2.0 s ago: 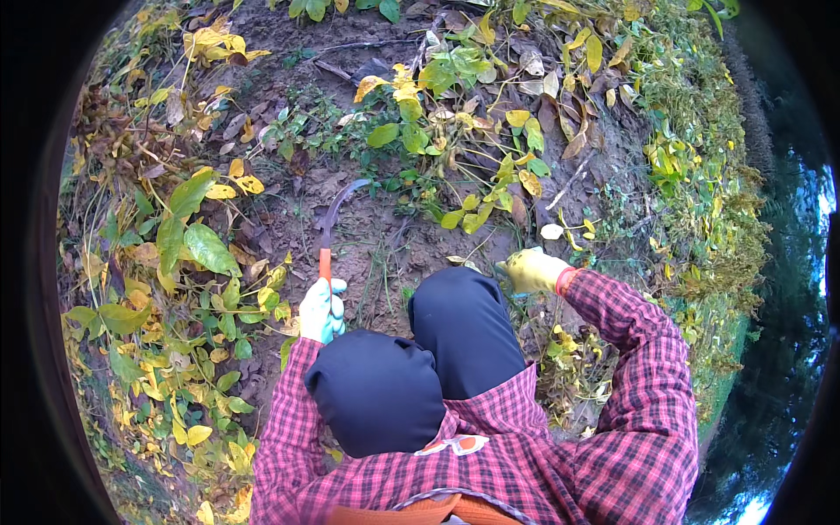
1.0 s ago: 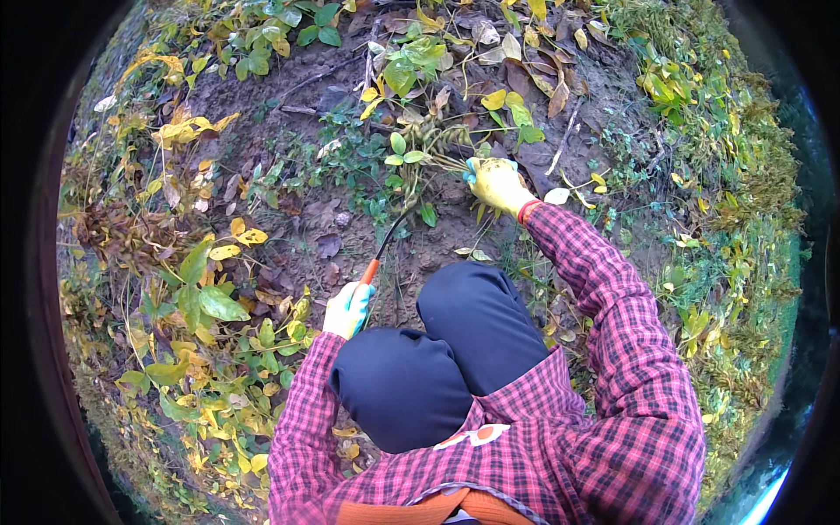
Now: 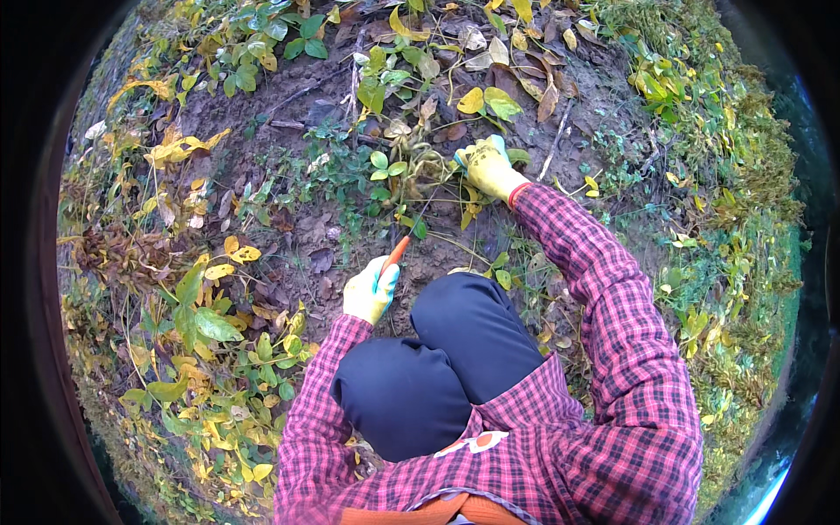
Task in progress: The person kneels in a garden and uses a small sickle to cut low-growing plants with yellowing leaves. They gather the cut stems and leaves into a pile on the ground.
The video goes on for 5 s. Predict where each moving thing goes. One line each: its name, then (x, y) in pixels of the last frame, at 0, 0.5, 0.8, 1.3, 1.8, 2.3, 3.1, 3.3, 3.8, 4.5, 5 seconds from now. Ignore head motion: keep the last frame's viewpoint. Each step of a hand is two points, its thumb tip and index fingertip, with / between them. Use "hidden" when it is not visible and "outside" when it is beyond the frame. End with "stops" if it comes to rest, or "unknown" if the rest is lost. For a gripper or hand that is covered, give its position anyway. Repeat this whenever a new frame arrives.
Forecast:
sickle with orange handle: (409, 234) (407, 221) (407, 252) (377, 231) (406, 250) (402, 252) (388, 257) (391, 256) (380, 252) (419, 167) (398, 199)
bunch of green and yellow leafy stems: (390, 79) (390, 79) (390, 79) (390, 79) (438, 78) (450, 92) (511, 65) (576, 84) (544, 180) (593, 169) (622, 113)
left hand: (395, 268)/(388, 258) (401, 259)/(391, 252) (394, 288)/(389, 283) (382, 266)/(396, 267) (401, 280)/(422, 288) (392, 290)/(412, 298) (370, 289)/(386, 299) (372, 288)/(386, 297) (364, 280)/(379, 293) (400, 209)/(413, 215) (378, 238)/(395, 251)
right hand: (467, 167)/(466, 161) (439, 191)/(448, 178) (460, 179)/(468, 179) (417, 162)/(417, 129) (441, 106)/(461, 88) (418, 138)/(414, 136) (519, 147)/(487, 122) (540, 137)/(537, 124) (509, 133)/(486, 136) (568, 140)/(574, 142) (621, 78)/(617, 83)

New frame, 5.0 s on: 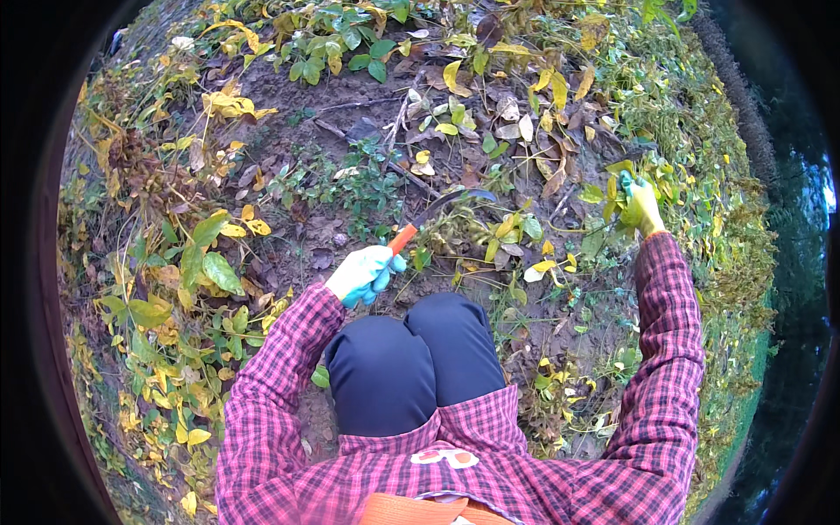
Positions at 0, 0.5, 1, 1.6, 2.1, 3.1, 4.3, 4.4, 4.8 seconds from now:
sickle with orange handle: (415, 224) (329, 235) (365, 239) (317, 224) (274, 371) (179, 336) (220, 308) (222, 307) (230, 322)
left hand: (389, 251)/(397, 268) (326, 259)/(346, 265) (358, 261)/(377, 275) (318, 243)/(339, 252) (283, 401)/(297, 395) (202, 363)/(203, 348) (234, 330)/(250, 322) (237, 330)/(253, 322) (244, 349)/(262, 340)
right hand: (622, 175)/(617, 178) (409, 216)/(396, 188) (405, 186)/(406, 186) (349, 191)/(331, 183) (359, 220)/(345, 211) (177, 242)/(153, 202) (243, 314)/(209, 299) (221, 303)/(181, 284) (198, 228)/(205, 169)

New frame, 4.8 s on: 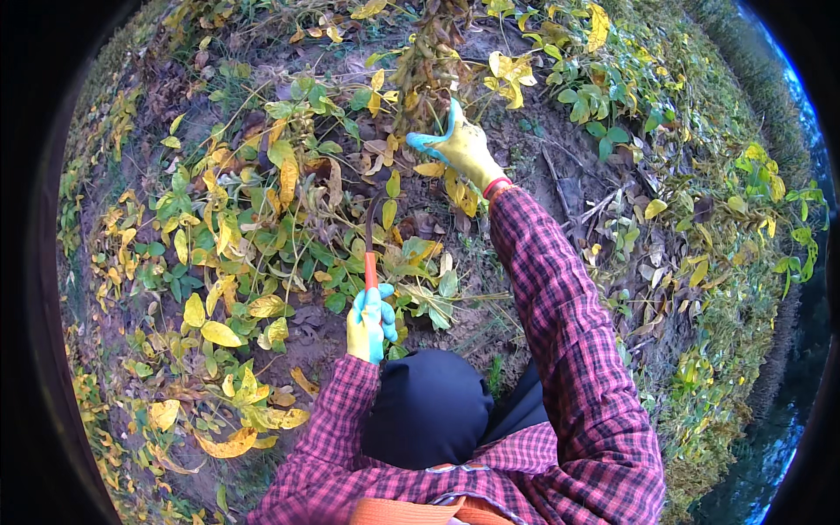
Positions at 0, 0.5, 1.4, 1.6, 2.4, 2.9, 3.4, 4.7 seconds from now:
sickle with orange handle: (370, 251) (363, 208) (415, 193) (408, 205) (405, 249) (427, 220) (431, 222) (415, 256)
tall soybean stalk with brown pods: (433, 66) (453, 75) (510, 143) (492, 161) (486, 265) (490, 198) (482, 219) (472, 260)
sprig with green leaves: hidden hidden hidden hidden (349, 177) (645, 68) hidden hidden
left hand: (372, 289)/(389, 291) (369, 250)/(386, 249) (408, 235)/(421, 243) (403, 248)/(415, 253) (397, 273)/(411, 275) (427, 261)/(434, 263) (433, 265)/(438, 265) (407, 301)/(397, 277)
right hand: (412, 141)/(454, 99) (435, 187)/(442, 187) (470, 209)/(475, 203) (469, 220)/(477, 200) (401, 182)/(413, 180) (611, 128)/(595, 143) (521, 228)/(515, 169) (453, 167)/(456, 166)

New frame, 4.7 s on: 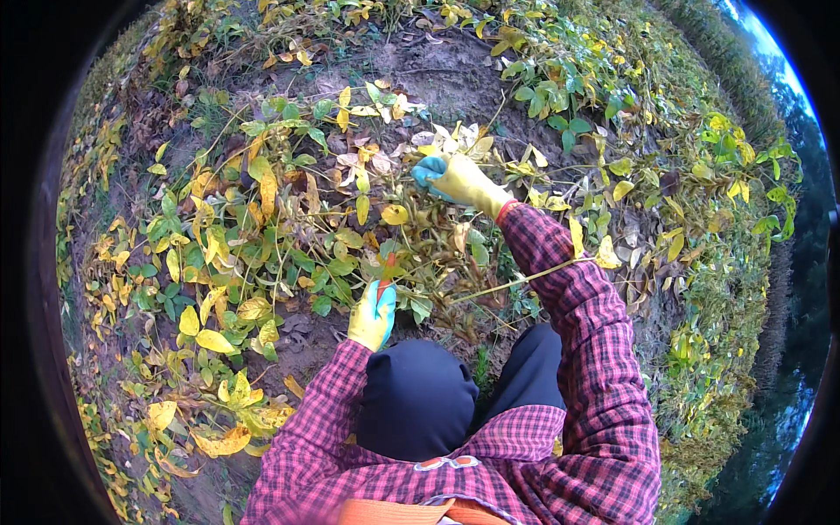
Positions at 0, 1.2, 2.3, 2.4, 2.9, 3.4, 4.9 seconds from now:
sickle with orange handle: (391, 257) (391, 252) (344, 258) (378, 265) (389, 210) (394, 262) (461, 222)
tall soybean stalk with brown pods: (440, 249) (441, 235) (407, 116) stops
bundle of cut leafy stems: hidden hidden (502, 265) (497, 277) (466, 287) (440, 285) (457, 286)
left hand: (388, 300)/(377, 279) (390, 293)/(383, 285) (360, 281)/(365, 270) (384, 287)/(385, 276) (410, 244)/(408, 242) (425, 289)/(417, 280) (462, 262)/(453, 255)
right hand: (416, 168)/(420, 168) (479, 144)/(476, 140) (493, 233)/(471, 235) (478, 241)/(461, 236) (450, 257)/(441, 259) (433, 258)/(429, 256) (469, 268)/(451, 255)

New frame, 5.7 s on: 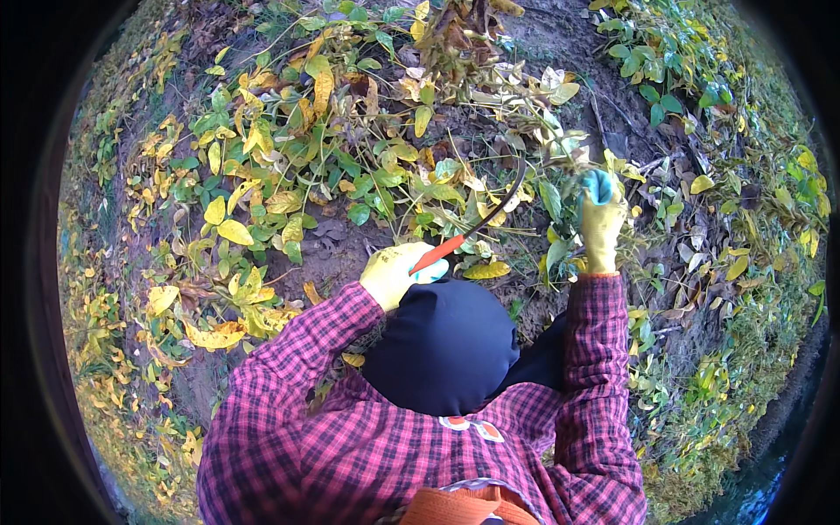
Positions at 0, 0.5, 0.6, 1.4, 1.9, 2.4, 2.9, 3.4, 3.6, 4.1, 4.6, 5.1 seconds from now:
sickle with orange handle: (463, 236) (290, 185) (314, 181) (362, 201) (307, 133) (349, 183) (321, 125) (292, 138) (337, 126) (375, 248) (344, 142) (319, 133)
left hand: (439, 270)/(433, 257) (318, 205)/(326, 203) (334, 208)/(343, 209) (371, 233)/(382, 230) (309, 162)/(334, 160) (343, 209)/(372, 216) (330, 141)/(349, 149) (311, 154)/(331, 156) (346, 148)/(364, 152) (375, 282)/(386, 273) (341, 167)/(372, 162) (317, 159)/(345, 147)
right hand: (585, 183)/(592, 175) (430, 224)/(425, 190) (443, 240)/(437, 216) (331, 72)/(315, 49) (372, 95)/(382, 101) (395, 96)/(398, 103) (426, 159)/(432, 143) (365, 150)/(384, 121) (381, 141)/(396, 117) (410, 138)/(421, 125) (392, 164)/(391, 149) (360, 140)/(378, 111)

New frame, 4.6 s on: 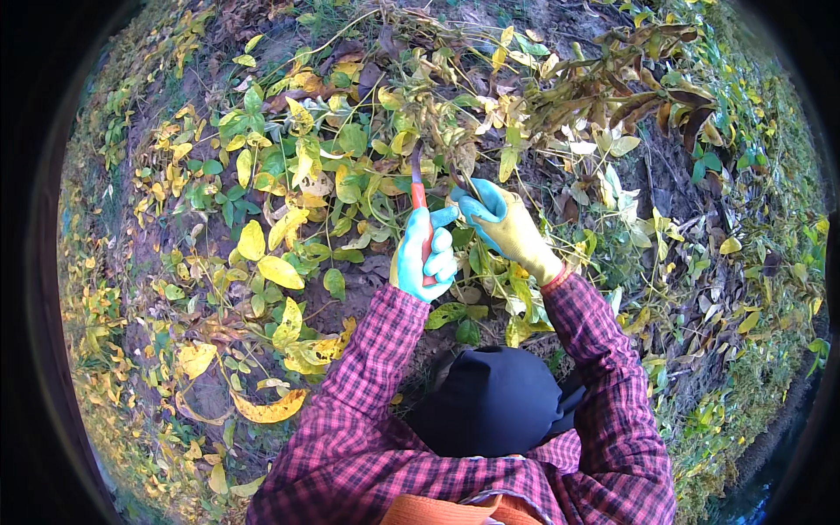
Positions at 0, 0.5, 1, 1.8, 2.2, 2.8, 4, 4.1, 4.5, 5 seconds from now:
sickle with orange handle: (417, 182) (397, 172) (377, 268) (371, 206) (351, 149) (357, 197) (341, 219) (344, 216) (385, 229) (405, 320)
handful of leafy vines: hidden hidden hidden (400, 167) (400, 167) (370, 144) (451, 246) (457, 244) (476, 254) (516, 262)
left hand: (413, 212)/(449, 211) (389, 202)/(430, 197) (366, 307)/(401, 308) (387, 240)/(408, 237) (366, 176)/(381, 184) (369, 224)/(388, 231) (351, 246)/(365, 248) (356, 245)/(368, 245) (386, 261)/(401, 262) (399, 340)/(414, 347)
right hand: (469, 215)/(466, 195) (432, 180)/(449, 145) (444, 218)/(446, 200) (422, 104)/(426, 80) (444, 196)/(441, 191) (394, 134)/(390, 108) (458, 281)/(454, 255) (461, 277)/(465, 261) (463, 278)/(468, 259) (500, 293)/(509, 281)

